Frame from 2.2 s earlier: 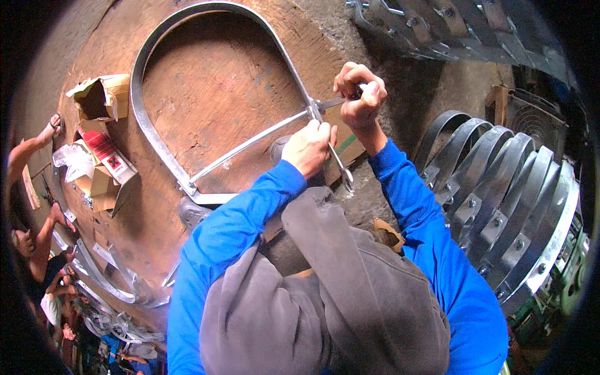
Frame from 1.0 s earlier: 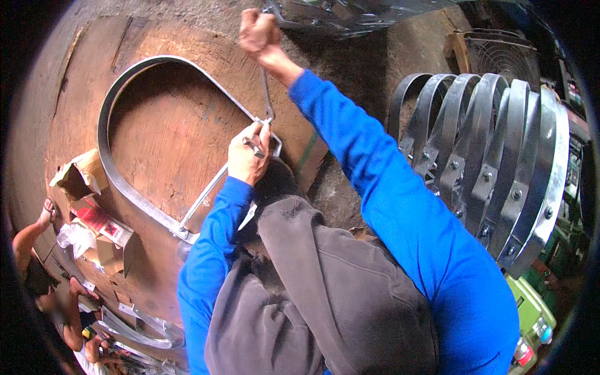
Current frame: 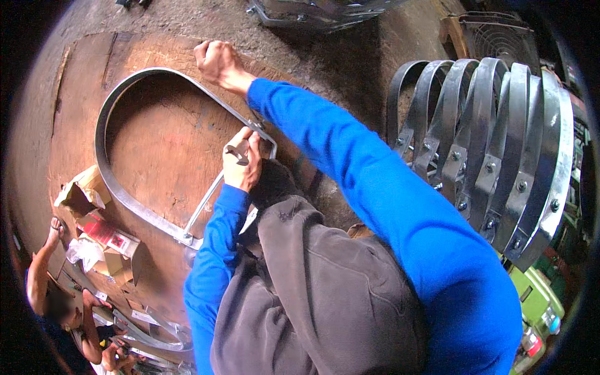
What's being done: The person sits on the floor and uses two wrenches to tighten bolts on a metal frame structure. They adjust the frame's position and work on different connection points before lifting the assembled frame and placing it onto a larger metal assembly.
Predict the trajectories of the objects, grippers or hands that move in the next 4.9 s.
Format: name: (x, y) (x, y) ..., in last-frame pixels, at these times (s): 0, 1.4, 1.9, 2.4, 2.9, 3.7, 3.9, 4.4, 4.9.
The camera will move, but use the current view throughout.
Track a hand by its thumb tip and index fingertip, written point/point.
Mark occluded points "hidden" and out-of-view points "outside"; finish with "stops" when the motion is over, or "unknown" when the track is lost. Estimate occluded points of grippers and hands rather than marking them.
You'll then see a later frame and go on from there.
silver combination wrench: (239, 150) (185, 264) (204, 264) (208, 262) (210, 252) (158, 267) (163, 265) (154, 251) (156, 250)
silver combination wrench: (228, 86) (231, 115) (233, 109) stops
left hand: (255, 134)/(258, 133) (178, 247)/(190, 250) (195, 248)/(198, 247) (195, 245)/(200, 245) (197, 237)/(202, 238) (139, 285)/(155, 276) (140, 287)/(155, 270) (126, 259)/(133, 247) (122, 257)/(132, 247)
right hand: (202, 46)/(209, 58) (184, 70)/(201, 72) (183, 64)/(206, 72) (200, 62)/(214, 79) (207, 60)/(212, 80) (203, 62)/(214, 81) (201, 64)/(213, 82) (203, 61)/(215, 79) (192, 60)/(203, 78)

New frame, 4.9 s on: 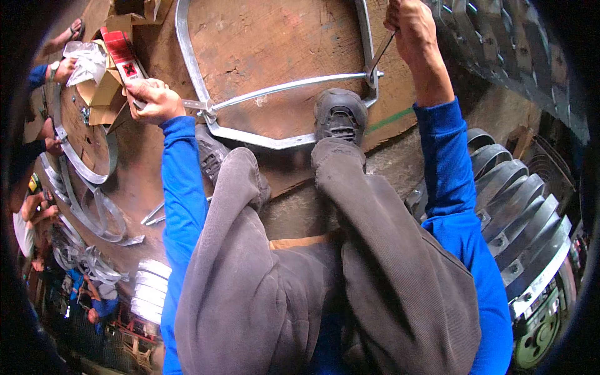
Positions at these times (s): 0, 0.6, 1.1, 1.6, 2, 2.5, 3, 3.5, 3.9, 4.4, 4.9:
silver combination wrench: (173, 103) (175, 77) (177, 73) (177, 71) (177, 74) (176, 77) (176, 79) (176, 80) (177, 79) (182, 82) (174, 81)
silver combination wrench: (385, 44) (387, 109) (398, 105) (379, 113) (377, 116) (373, 120) (372, 121) (368, 114) (394, 101) (368, 34) (400, 50)
left hand: (129, 82)/(148, 81) (150, 39)/(164, 46) (152, 40)/(164, 47) (156, 41)/(166, 47) (158, 35)/(167, 39) (159, 36)/(169, 41) (156, 39)/(168, 45) (151, 39)/(162, 51) (151, 39)/(162, 52) (150, 43)/(160, 61) (143, 42)/(155, 58)
right hand: outside/(391, 4) (395, 129)/(406, 143) (404, 123)/(409, 114) (378, 126)/(382, 127) (383, 131)/(378, 142) (378, 136)/(372, 145) (377, 137)/(370, 145) (373, 125)/(365, 132) (391, 88)/(385, 99) (363, 3)/(368, 9) (406, 30)/(406, 29)

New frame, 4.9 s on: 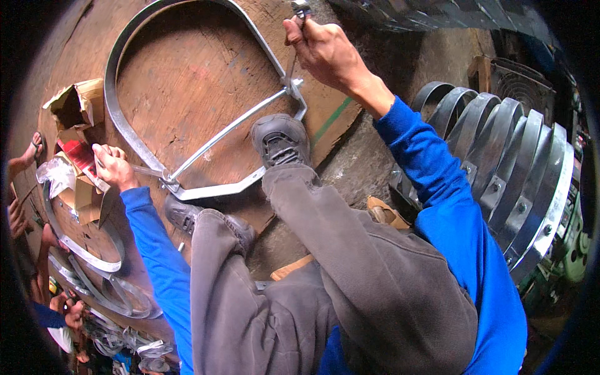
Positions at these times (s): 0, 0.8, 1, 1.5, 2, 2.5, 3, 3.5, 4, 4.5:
silver combination wrench: (294, 54) (327, 124) (307, 72) (324, 120) (297, 63) (326, 129) (285, 67) (318, 111) (279, 50) (287, 50)
right hand: (289, 33)/(292, 30) (335, 133)/(330, 131) (300, 63)/(305, 65) (329, 131)/(323, 129) (285, 54)/(292, 53) (332, 142)/(330, 140) (273, 56)/(282, 54) (318, 112)/(327, 116) (261, 29)/(275, 35) (268, 29)/(279, 34)

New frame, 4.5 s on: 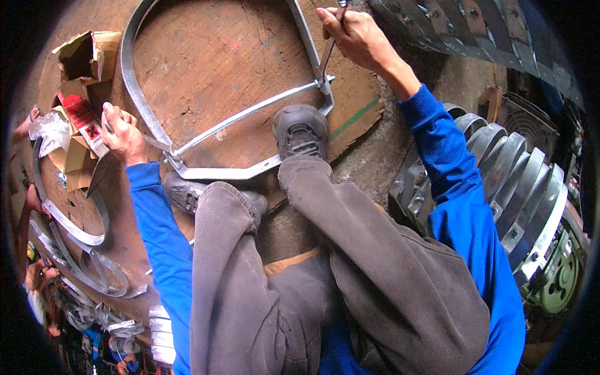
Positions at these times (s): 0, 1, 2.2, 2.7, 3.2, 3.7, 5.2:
silver combination wrench: (140, 137) (138, 142) (141, 122) (142, 121) (143, 122) (143, 122) (140, 128)
silver combination wrench: (331, 43) (338, 60) (340, 116) (341, 129) (347, 79) (339, 61) (343, 119)
left hand: (105, 104)/(119, 117) (103, 110)/(120, 117) (118, 87)/(136, 97) (119, 89)/(137, 97) (119, 88)/(137, 96) (120, 85)/(134, 96) (112, 94)/(131, 106)
right hand: (320, 18)/(325, 26) (336, 43)/(341, 56) (337, 127)/(338, 133) (349, 140)/(347, 152) (361, 75)/(372, 73) (348, 50)/(355, 45) (346, 133)/(348, 123)

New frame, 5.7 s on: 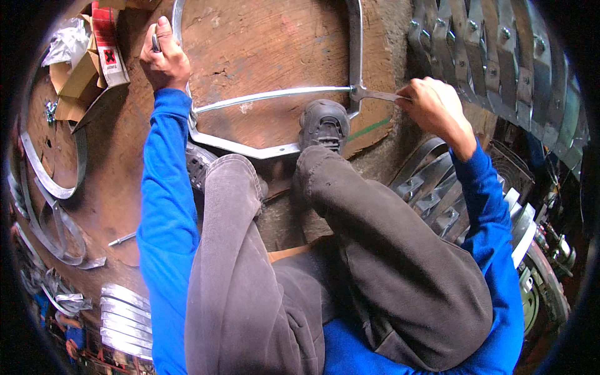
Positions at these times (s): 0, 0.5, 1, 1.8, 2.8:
silver combination wrench: (172, 69) (165, 76) (170, 71) (158, 79) (280, 44)
silver combination wrench: (389, 97) (370, 74) (367, 122) (381, 123) (409, 113)
left hand: (164, 19)/(171, 41) (154, 25)/(162, 49) (159, 21)/(168, 43) (143, 31)/(146, 37) (302, 60)/(285, 52)
right hand: (402, 103)/(411, 103) (378, 69)/(385, 60) (371, 143)/(377, 144) (385, 147)/(380, 145) (411, 136)/(407, 132)

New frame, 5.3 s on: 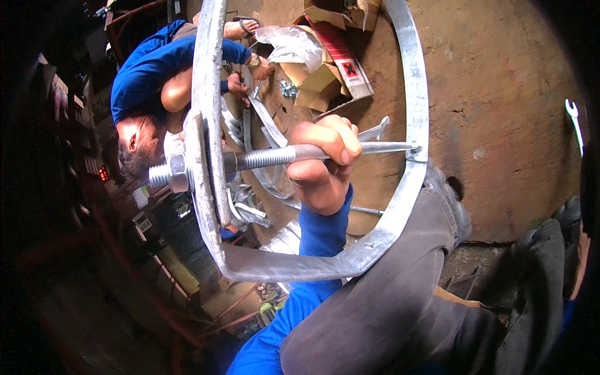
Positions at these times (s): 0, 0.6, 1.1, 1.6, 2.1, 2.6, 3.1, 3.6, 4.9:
U-shaped metal frame with cross bolt: (314, 150) (377, 152) (539, 160) (514, 152) (511, 148) stops
silver combination wrench: (361, 137) (430, 135) (524, 152) (504, 146) (575, 152) (570, 141) (579, 135) (575, 123) (558, 207)
silver combination wrench: (577, 129) (582, 164) hidden hidden hidden (576, 226) (569, 219) (566, 215) hidden
left hand: (279, 191)/(340, 154) (399, 197)/(407, 162) (569, 178)/(558, 166) (549, 162)/(539, 154) unknown

